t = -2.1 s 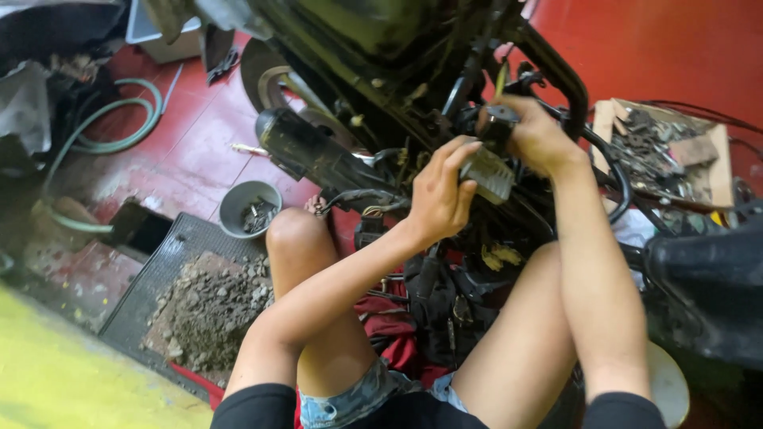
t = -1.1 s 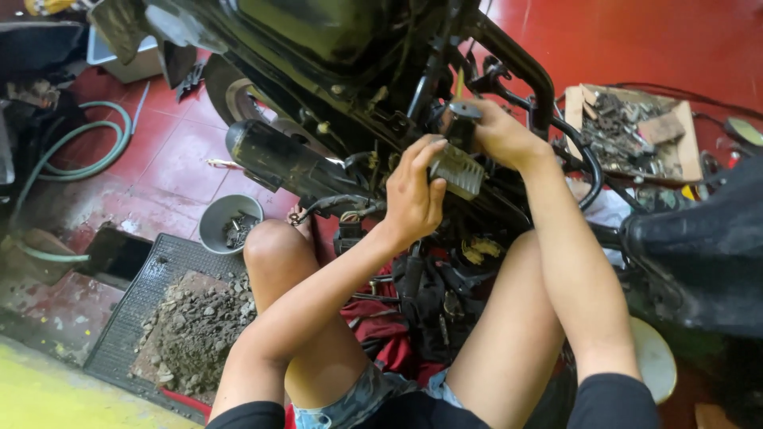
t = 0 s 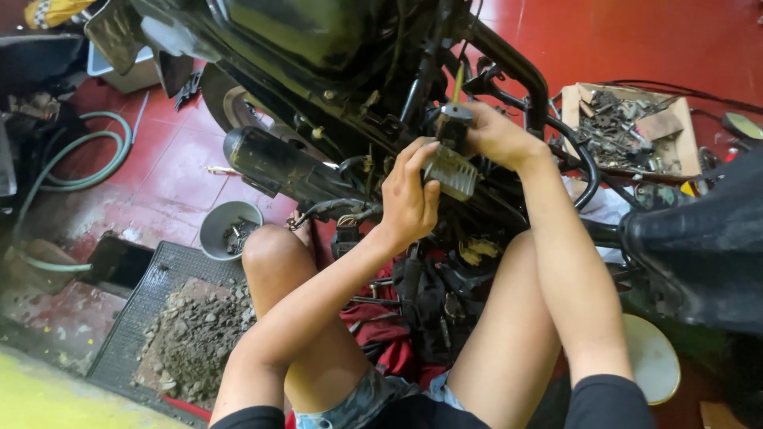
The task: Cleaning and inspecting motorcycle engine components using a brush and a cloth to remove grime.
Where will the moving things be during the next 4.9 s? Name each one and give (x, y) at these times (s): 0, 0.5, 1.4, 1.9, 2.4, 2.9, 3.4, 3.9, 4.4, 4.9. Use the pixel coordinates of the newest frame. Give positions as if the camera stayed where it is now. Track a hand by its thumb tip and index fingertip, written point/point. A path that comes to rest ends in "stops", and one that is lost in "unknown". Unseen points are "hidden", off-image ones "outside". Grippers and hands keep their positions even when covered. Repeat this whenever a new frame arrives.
yellow-handled paintbrush: (455, 95) (453, 97) (464, 89) (461, 94) (453, 99) (445, 96) (464, 94) (469, 94) (484, 91) (490, 84)
right hand: (446, 132)/(444, 129) (454, 129)/(447, 130) (461, 122)/(444, 111) (456, 125)/(439, 116) (451, 132)/(440, 127) (450, 133)/(440, 119) (452, 126)/(446, 119) (463, 129)/(448, 120) (471, 110)/(465, 112) (474, 104)/(468, 110)

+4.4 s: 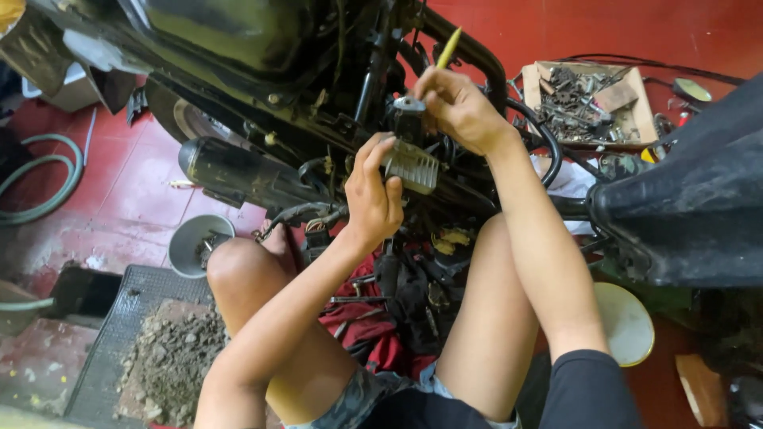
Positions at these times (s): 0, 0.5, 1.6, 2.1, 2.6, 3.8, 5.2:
yellow-handled paintbrush: (435, 76) (440, 68) (430, 76) (416, 72) (419, 80) (418, 84) (431, 71)
right hand: (424, 98)/(419, 100) (427, 91)/(423, 98) (429, 78)/(423, 87) (405, 101)/(409, 102) (409, 106)/(399, 99) (416, 107)/(400, 108) (412, 105)/(404, 102)

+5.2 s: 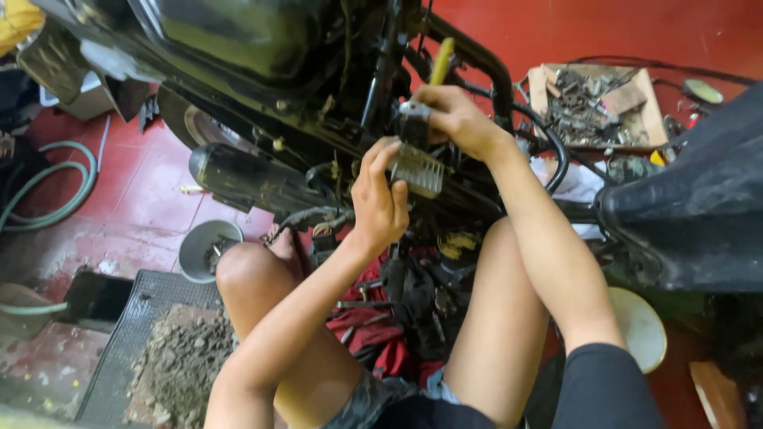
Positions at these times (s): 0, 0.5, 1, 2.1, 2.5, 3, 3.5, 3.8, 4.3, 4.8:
yellow-handled paintbrush: (435, 81) (438, 79) (440, 86) (441, 79) (428, 100) (431, 96) (440, 91) (425, 97) (454, 68) (481, 97)
right hand: (416, 114)/(409, 111) (428, 101)/(420, 102) (423, 107)/(417, 102) (425, 99)/(418, 97) (427, 122)/(407, 112) (425, 127)/(411, 115) (422, 110)/(413, 94) (415, 137)/(406, 124) (438, 64)/(438, 64) (478, 73)/(463, 82)

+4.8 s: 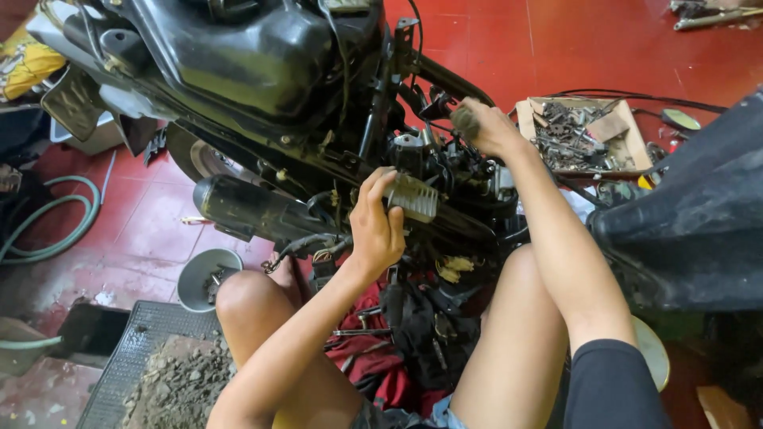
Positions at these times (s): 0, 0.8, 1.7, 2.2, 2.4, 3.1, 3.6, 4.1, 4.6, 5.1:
yellow-handled paintbrush: (470, 123) (419, 96) (421, 130) (401, 132) hidden hidden hidden hidden hidden hidden
right hand: (466, 100)/(452, 109) (432, 97)/(430, 105) (428, 122)/(421, 113) (403, 132)/(417, 152) (398, 150)/(403, 160) (410, 129)/(399, 133) (405, 152)/(402, 158) (406, 143)/(419, 157) (405, 145)/(402, 143) (404, 143)/(400, 140)

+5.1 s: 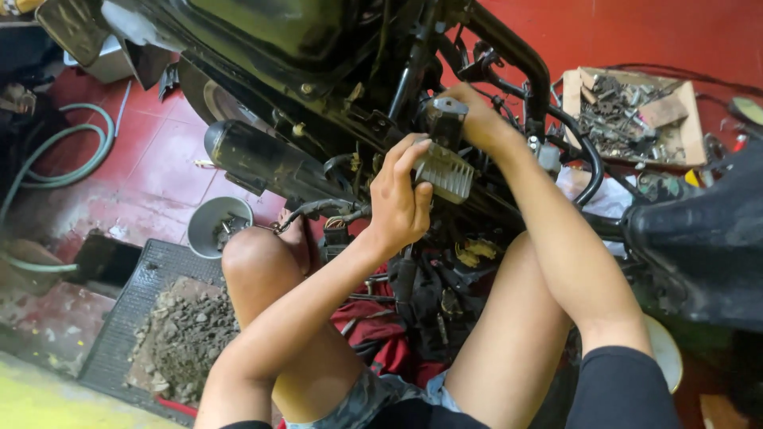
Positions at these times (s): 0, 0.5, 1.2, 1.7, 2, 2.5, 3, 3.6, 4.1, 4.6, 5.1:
yellow-handled paintbrush: hidden (451, 91) (459, 93) (464, 94) (495, 71) (455, 86) (466, 100) (479, 116) (481, 112) (478, 88) (480, 96)
right hand: (441, 109)/(436, 105) (461, 87)/(444, 90) (443, 88)/(443, 107) (457, 68)/(460, 101) (505, 41)/(492, 70) (451, 76)/(454, 108) (427, 102)/(450, 123) (484, 130)/(463, 108) (493, 123)/(491, 107) (515, 43)/(499, 40) (478, 80)/(484, 64)

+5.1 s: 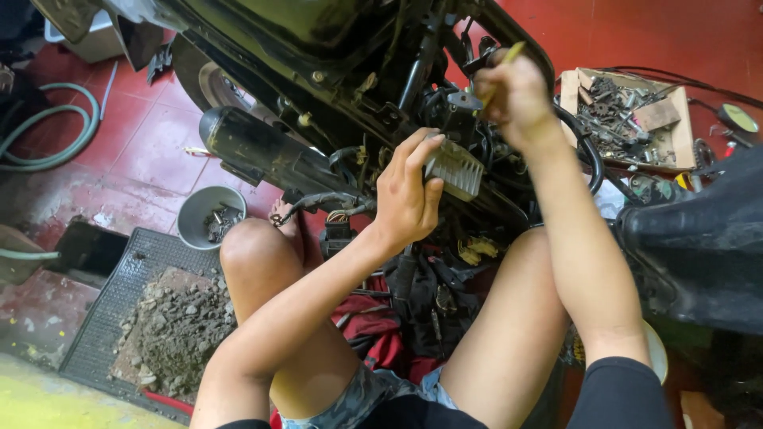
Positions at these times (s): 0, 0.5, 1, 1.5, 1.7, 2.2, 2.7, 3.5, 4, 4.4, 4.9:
yellow-handled paintbrush: (491, 89) (492, 82) (490, 73) (489, 70) (499, 65) (492, 74) (489, 60) (479, 73) (483, 73) (498, 67) (465, 73)
left hand: (444, 174)/(438, 136) (442, 173)/(436, 136) (444, 175)/(436, 136) (444, 170)/(436, 132) (443, 171)/(436, 134) (443, 178)/(437, 140) (444, 174)/(436, 136) (447, 174)/(440, 137) (448, 173)/(441, 136) (448, 177)/(434, 140) (476, 212)/(460, 179)
right hand: (491, 73)/(497, 56) (495, 59)/(503, 55) (481, 75)/(480, 59) (478, 73)/(476, 61) (490, 59)/(491, 47) (495, 44)/(492, 37) (482, 47)/(482, 41) (473, 65)/(468, 63) (474, 74)/(472, 66) (491, 59)/(493, 50) (462, 70)/(476, 49)

